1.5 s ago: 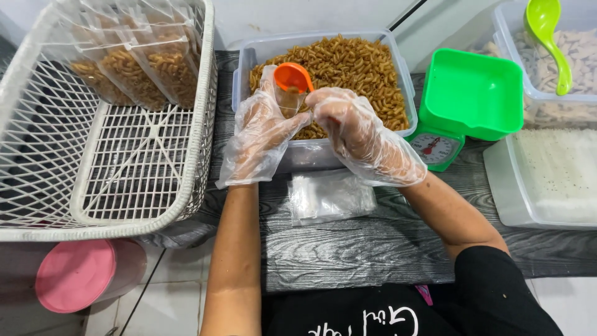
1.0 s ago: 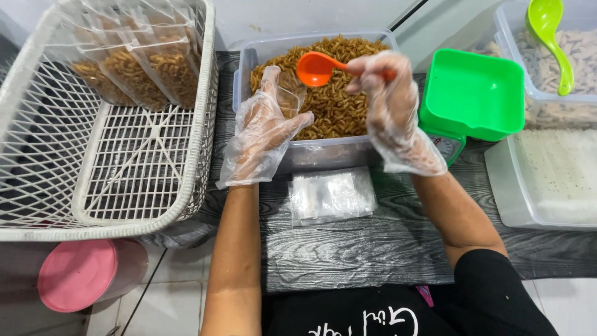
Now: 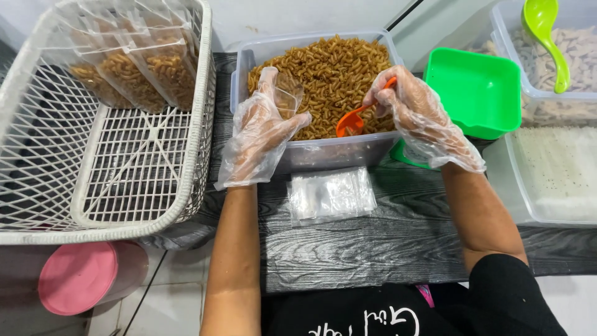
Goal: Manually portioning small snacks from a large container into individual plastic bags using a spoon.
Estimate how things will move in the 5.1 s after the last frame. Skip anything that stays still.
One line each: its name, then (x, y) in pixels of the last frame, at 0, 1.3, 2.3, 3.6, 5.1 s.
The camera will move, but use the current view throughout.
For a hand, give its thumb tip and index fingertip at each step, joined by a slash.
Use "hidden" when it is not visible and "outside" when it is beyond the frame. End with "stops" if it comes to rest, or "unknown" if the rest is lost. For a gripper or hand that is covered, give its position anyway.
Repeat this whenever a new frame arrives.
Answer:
orange plastic spoon: (360, 110) (342, 80) (318, 65) (352, 113) (307, 79)
right hand: (378, 90)/(377, 92) (385, 42)/(388, 42) (356, 84)/(349, 84) (361, 85)/(363, 91) (332, 101)/(330, 101)

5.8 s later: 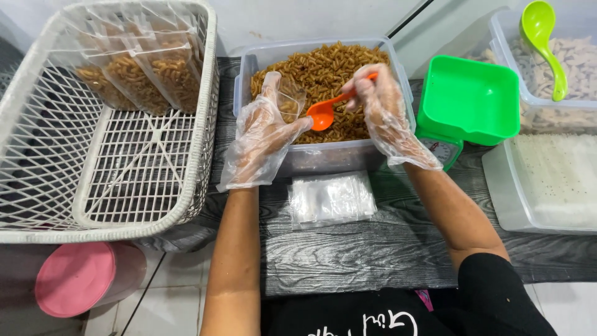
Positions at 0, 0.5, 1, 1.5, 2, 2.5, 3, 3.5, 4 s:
orange plastic spoon: (336, 100) (326, 124) (357, 111) (365, 92) (327, 73) (309, 78) (335, 92) (356, 102) (364, 113)
right hand: (358, 77)/(355, 83) (338, 99)/(338, 106) (374, 76)/(372, 80) (402, 46)/(400, 47) (362, 65)/(356, 54) (327, 121)/(325, 116) (355, 77)/(351, 82) (371, 78)/(372, 88) (378, 79)/(376, 92)

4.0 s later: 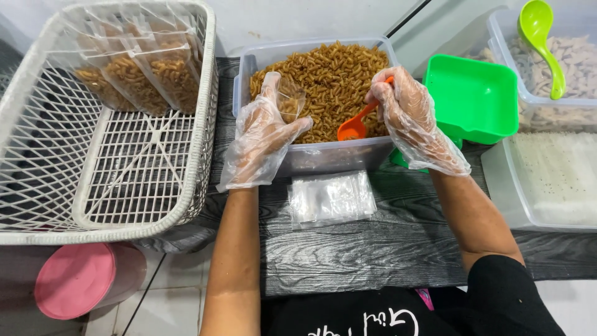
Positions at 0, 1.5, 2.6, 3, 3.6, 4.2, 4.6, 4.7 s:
orange plastic spoon: (364, 113) (318, 65) (362, 112) (371, 108) (359, 85) (300, 78) (312, 61) (321, 55)
clear zip bag of snacks: (289, 102) (290, 101) (290, 101) (290, 101) (289, 102) (289, 104) (276, 100) (267, 95)
left hand: (316, 125)/(282, 77) (320, 116)/(281, 73) (308, 114)/(275, 71) (307, 117)/(276, 71) (307, 118)/(276, 71) (315, 118)/(281, 83) (302, 104)/(277, 71) (294, 97)/(264, 64)
right hand: (377, 79)/(376, 92) (342, 105)/(338, 99) (381, 76)/(378, 81) (389, 73)/(383, 74) (395, 29)/(393, 34) (311, 102)/(312, 99) (345, 100)/(343, 90) (362, 88)/(360, 77)

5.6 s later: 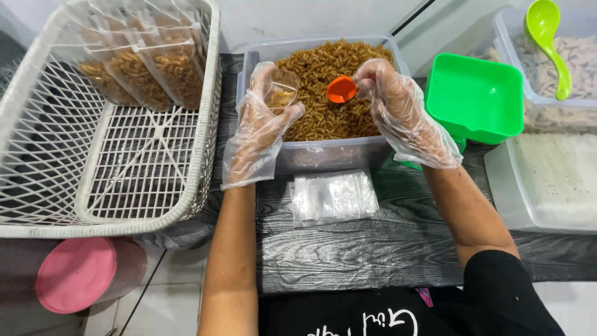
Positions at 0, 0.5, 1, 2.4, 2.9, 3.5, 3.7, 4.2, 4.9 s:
orange plastic spoon: (353, 87) (374, 106) (367, 119) (359, 106) (313, 59) (356, 92) (357, 114) (347, 123) (326, 136)
clear zip bag of snacks: (282, 94) (283, 95) (285, 96) (287, 99) (285, 99) (270, 105) (271, 107) (282, 104) (341, 128)
left hand: (300, 104)/(276, 65) (303, 106)/(279, 66) (305, 106)/(280, 64) (304, 109)/(282, 70) (305, 109)/(289, 67) (287, 97)/(252, 55) (277, 98)/(237, 53) (270, 83)/(236, 29) (382, 143)/(311, 66)
right hand: (365, 77)/(361, 81) (389, 87)/(388, 92) (377, 88)/(374, 95) (382, 54)/(378, 59) (347, 55)/(341, 48) (388, 69)/(380, 69) (383, 93)/(375, 92) (382, 123)/(379, 119) (325, 191)/(332, 122)

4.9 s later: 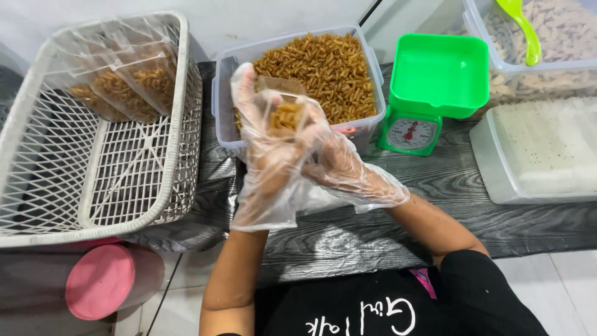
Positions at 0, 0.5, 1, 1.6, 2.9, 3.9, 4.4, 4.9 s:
clear zip bag of snacks: (285, 117) (329, 131) (335, 142) (321, 148) (386, 113) (393, 111) (394, 115) (381, 125)
left hand: (322, 126)/(244, 62) (335, 182)/(310, 129) (321, 190)/(313, 157) (295, 178)/(289, 180) (335, 128)/(336, 139) (345, 132)/(351, 127) (351, 135)/(366, 129) (361, 164)/(369, 122)
right hand: (282, 179)/(283, 113) (316, 162)/(314, 122) (345, 125)/(357, 81) (341, 125)/(347, 131) (442, 96)/(445, 102) (467, 77)/(468, 90) (456, 83)/(458, 97) (412, 96)/(416, 106)

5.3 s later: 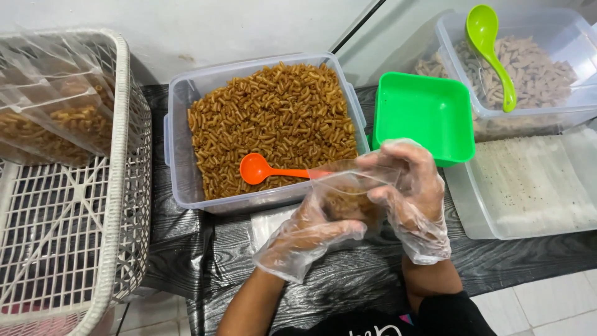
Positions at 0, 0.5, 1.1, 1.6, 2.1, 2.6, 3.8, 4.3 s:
orange plastic spoon: (278, 172) (278, 172) (278, 172) (278, 172) (278, 172) (279, 175) (272, 136) (281, 150)
clear zip bag of snacks: (353, 198) (377, 169) (439, 97) (435, 99) (431, 102) stops
left hand: (380, 238)/(381, 198) (400, 203)/(398, 150) (443, 102)/(446, 73) (435, 116)/(438, 65) (423, 127)/(405, 66) (267, 145)/(242, 123) (273, 163)/(252, 137) (264, 156)/(244, 134)
right hand: (373, 190)/(390, 148) (414, 155)/(410, 159) (488, 79)/(476, 85) (505, 91)/(473, 92) (528, 116)/(513, 124) (291, 157)/(292, 156) (289, 145)/(291, 137) (303, 158)/(305, 153)

